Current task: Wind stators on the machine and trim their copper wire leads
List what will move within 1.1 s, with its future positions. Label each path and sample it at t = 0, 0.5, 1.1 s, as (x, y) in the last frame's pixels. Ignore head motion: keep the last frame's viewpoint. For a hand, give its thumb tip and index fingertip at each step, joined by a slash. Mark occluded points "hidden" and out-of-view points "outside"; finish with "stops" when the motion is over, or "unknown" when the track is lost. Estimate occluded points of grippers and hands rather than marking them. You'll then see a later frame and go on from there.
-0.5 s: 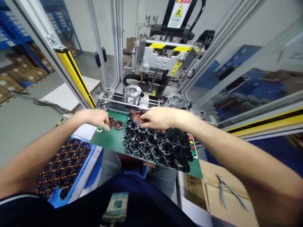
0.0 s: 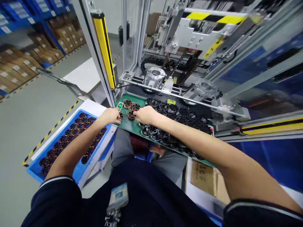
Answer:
copper-wound stator: (119, 117) (127, 111) (127, 111)
unwound black and silver stator: (146, 131) (146, 129) (153, 138)
unwound black and silver stator: (162, 138) (167, 137) (171, 141)
left hand: (120, 122)/(117, 119) (148, 135)/(151, 129) (163, 152)/(157, 143)
right hand: (137, 118)/(137, 116) (164, 140)/(164, 134) (188, 147)/(188, 138)

